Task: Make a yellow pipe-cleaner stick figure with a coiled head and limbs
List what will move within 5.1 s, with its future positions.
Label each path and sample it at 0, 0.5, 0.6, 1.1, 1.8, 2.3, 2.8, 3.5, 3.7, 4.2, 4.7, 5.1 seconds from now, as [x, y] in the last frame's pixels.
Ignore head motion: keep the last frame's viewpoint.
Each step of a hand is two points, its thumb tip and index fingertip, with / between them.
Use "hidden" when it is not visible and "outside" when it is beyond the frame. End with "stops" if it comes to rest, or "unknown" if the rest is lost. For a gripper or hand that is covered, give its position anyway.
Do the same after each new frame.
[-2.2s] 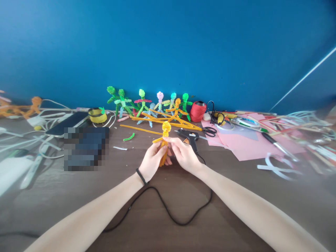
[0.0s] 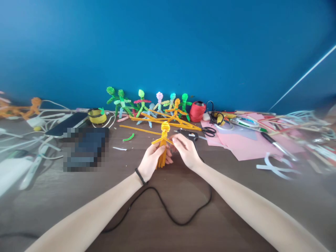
left hand: [167, 146]/[168, 148] [170, 149]/[172, 152] [169, 148]/[172, 152] [163, 142]/[171, 152] [171, 149]/[172, 151] [171, 147]/[172, 152] [172, 148]/[173, 153] [166, 143]/[171, 153] [166, 143]/[169, 152] [164, 143]/[164, 146] [171, 146]/[170, 151] [168, 146]/[169, 152]

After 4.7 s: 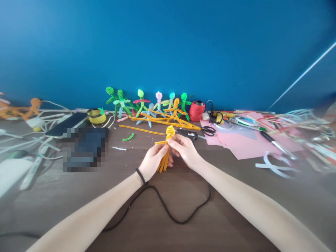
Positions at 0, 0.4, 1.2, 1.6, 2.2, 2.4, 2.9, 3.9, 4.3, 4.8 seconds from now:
yellow pipe-cleaner stick figure: [167, 145] [167, 142] [163, 140] [164, 140] [162, 142] [159, 140] [155, 137] [150, 138] stops
long yellow pipe cleaner: hidden hidden hidden hidden hidden hidden hidden [171, 124] [191, 154] [218, 162]
left hand: [170, 145]/[169, 151] [168, 145]/[168, 151] [165, 144]/[166, 150] [164, 142]/[166, 150] [162, 142]/[166, 150] [161, 141]/[163, 145] [159, 140]/[158, 143] [153, 136]/[154, 139] stops
right hand: [169, 140]/[171, 146] [169, 138]/[170, 145] [167, 142]/[169, 144] [167, 143]/[170, 145] [168, 142]/[165, 142] [168, 139]/[165, 138] [172, 121]/[170, 123] [178, 125]/[178, 128] [203, 154]/[207, 159] [170, 161]/[172, 157]

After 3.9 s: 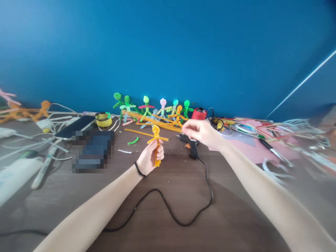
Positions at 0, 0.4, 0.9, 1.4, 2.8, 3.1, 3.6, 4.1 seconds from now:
yellow pipe-cleaner stick figure: [157, 142] [157, 142] [158, 143] [159, 143] [162, 145] stops
long yellow pipe cleaner: [178, 131] [195, 159] [221, 166] [202, 165] [225, 161] [227, 162] [227, 162] [232, 162]
right hand: [184, 131]/[184, 134] [206, 159]/[210, 163] [176, 164]/[177, 160] [164, 160]/[166, 165] [166, 146]/[170, 145] stops

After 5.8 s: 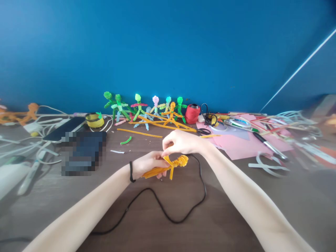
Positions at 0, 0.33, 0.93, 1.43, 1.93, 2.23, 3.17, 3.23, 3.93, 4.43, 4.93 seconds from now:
yellow pipe-cleaner stick figure: [168, 167] [166, 165] [154, 150] [149, 142] [148, 138] [149, 137] [163, 157] [164, 159] [167, 167] [157, 162] [150, 140]
long yellow pipe cleaner: [207, 137] [197, 134] [195, 143] [198, 149] [155, 139] [158, 138] hidden hidden [197, 131] [194, 135] [204, 141]
left hand: [171, 166]/[168, 168] [168, 163]/[167, 167] [155, 146]/[153, 148] [151, 138]/[149, 139] [149, 135]/[148, 134] [152, 136]/[149, 134] [165, 158]/[163, 157] [166, 159]/[164, 159] [168, 166]/[168, 167] [161, 155]/[162, 156] [153, 136]/[154, 137]
right hand: [163, 156]/[169, 156] [161, 156]/[165, 157] [160, 149]/[157, 151] [155, 144]/[158, 145] [157, 142]/[161, 144] [161, 141]/[164, 142] [166, 148]/[165, 149] [166, 149]/[165, 149] [166, 153]/[167, 155] [163, 150]/[161, 152] [161, 141]/[161, 144]

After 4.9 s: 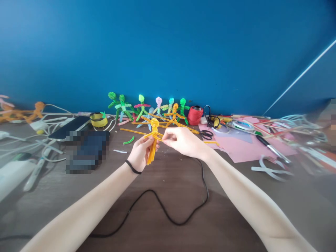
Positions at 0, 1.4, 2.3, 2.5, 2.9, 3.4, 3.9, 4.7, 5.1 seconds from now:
yellow pipe-cleaner stick figure: [154, 141] [164, 143] [172, 170] [171, 170] [161, 152] [158, 143] [156, 142] [157, 141] [168, 151]
long yellow pipe cleaner: [208, 143] hidden [201, 138] [197, 139] [202, 138] [207, 139] [207, 138] [166, 142] [181, 139]
left hand: [156, 137]/[157, 138] [165, 145]/[164, 148] [175, 172]/[173, 173] [175, 171]/[171, 178] [165, 151]/[166, 149] [160, 143]/[161, 141] [159, 140]/[159, 139] [158, 139]/[159, 139] [167, 150]/[166, 150]
right hand: [165, 142]/[164, 144] [169, 146]/[171, 145] [166, 158]/[166, 160] [165, 159]/[166, 163] [167, 148]/[168, 153] [168, 145]/[169, 150] [168, 144]/[170, 149] [170, 144]/[172, 146] [174, 149]/[173, 150]

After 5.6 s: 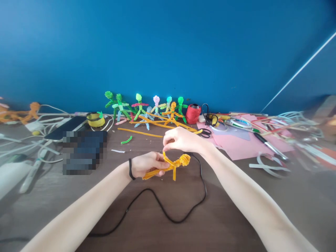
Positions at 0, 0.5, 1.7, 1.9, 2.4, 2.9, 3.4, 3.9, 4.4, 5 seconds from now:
yellow pipe-cleaner stick figure: [170, 167] [163, 164] [154, 143] [154, 143] [156, 143] [165, 157] [164, 163] [157, 149] [155, 142] [165, 152]
long yellow pipe cleaner: [197, 132] [192, 133] [203, 134] [206, 135] [166, 143] [179, 138] [194, 133] [196, 136] [163, 145] hidden
left hand: [171, 166]/[171, 168] [170, 161]/[168, 161] [156, 140]/[158, 141] [156, 140]/[159, 141] [158, 140]/[162, 141] [167, 159]/[167, 155] [169, 161]/[170, 162] [161, 148]/[160, 147] [155, 144]/[155, 142] [164, 154]/[163, 153]
right hand: [165, 149]/[167, 150] [158, 153]/[163, 157] [169, 149]/[169, 153] [168, 147]/[169, 152] [173, 142]/[174, 145] [172, 146]/[171, 147] [162, 151]/[165, 154] [161, 149]/[166, 154] [169, 147]/[171, 150] [173, 151]/[171, 151]

